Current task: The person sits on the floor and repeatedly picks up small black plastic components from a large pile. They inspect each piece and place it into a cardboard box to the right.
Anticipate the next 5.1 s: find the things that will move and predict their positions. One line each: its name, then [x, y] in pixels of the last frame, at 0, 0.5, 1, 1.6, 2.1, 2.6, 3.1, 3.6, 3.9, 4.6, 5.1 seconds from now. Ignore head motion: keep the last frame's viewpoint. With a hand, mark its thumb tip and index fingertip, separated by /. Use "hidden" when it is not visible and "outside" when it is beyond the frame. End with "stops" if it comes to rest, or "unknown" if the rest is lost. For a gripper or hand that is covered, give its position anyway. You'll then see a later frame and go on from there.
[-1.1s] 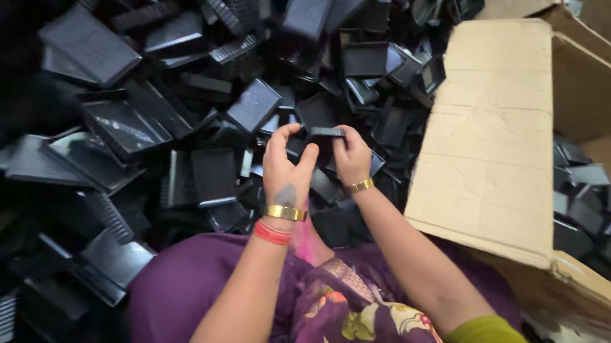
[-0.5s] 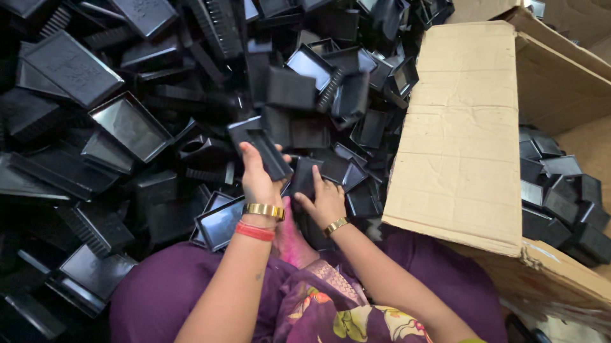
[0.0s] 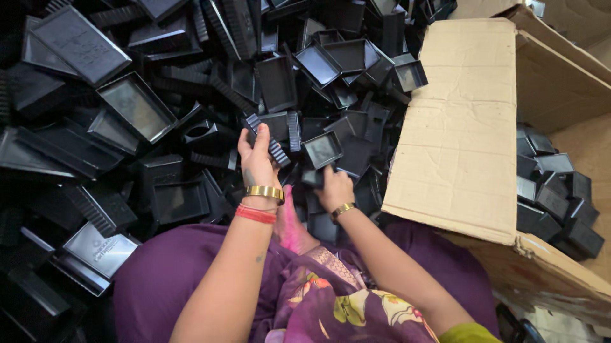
black ribbed plastic case half: [267, 140] [331, 175] [340, 196] [343, 193] [354, 183] hidden hidden hidden hidden hidden hidden
black plastic case half: [315, 177] [340, 177] [352, 200] [349, 198] [351, 191] hidden hidden hidden hidden hidden hidden
black ribbed plastic case half: hidden hidden hidden hidden hidden [311, 196] [296, 163] [296, 176] [288, 179] [333, 178] [341, 181]
left hand: [262, 129]/[251, 125] [335, 177]/[331, 153] [338, 190]/[337, 155] [344, 197]/[342, 155] [348, 191]/[338, 175] [310, 206]/[308, 181] [304, 173]/[290, 162] [301, 204]/[293, 187] [292, 198]/[291, 186] [339, 203]/[338, 159] [336, 175]/[332, 167]
right hand: [314, 191]/[325, 158] [349, 207]/[345, 176] [358, 209]/[357, 186] [360, 202]/[356, 187] [358, 201]/[366, 183] [472, 200]/[478, 185] [320, 236]/[336, 203] [320, 245]/[314, 220] [355, 225]/[354, 190] [355, 203]/[353, 182] [340, 202]/[347, 182]

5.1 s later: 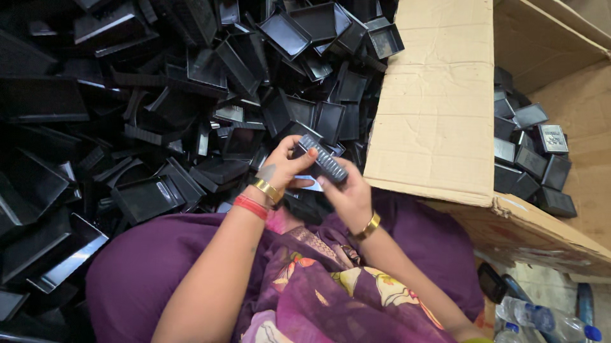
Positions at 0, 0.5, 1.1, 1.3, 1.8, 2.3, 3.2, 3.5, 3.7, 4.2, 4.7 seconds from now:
black plastic case lid: hidden [310, 179] [304, 150] [276, 127] [256, 137] [258, 144] [326, 188] hidden hidden hidden hidden
black plastic case half: hidden hidden hidden [300, 204] [304, 246] [329, 189] [322, 195] hidden hidden hidden hidden
black plastic case half: hidden hidden hidden hidden hidden hidden [301, 143] [301, 143] [301, 143] [321, 150] [309, 167]
left hand: [316, 152]/[312, 145] [298, 158]/[297, 152] [302, 138]/[304, 125] [267, 114]/[266, 97] [286, 156]/[278, 148] [278, 181]/[270, 161] [305, 168]/[291, 154] [274, 157]/[272, 149] [274, 171]/[270, 166] [294, 195]/[280, 170] [306, 187]/[297, 149]
right hand: [321, 180]/[328, 158] [334, 186]/[331, 178] [327, 172]/[311, 176] [303, 212]/[308, 200] [308, 264]/[299, 241] [345, 193]/[338, 184] [328, 206]/[330, 197] [398, 168]/[403, 146] [299, 170]/[304, 149] [312, 168]/[324, 141] [324, 191]/[317, 175]

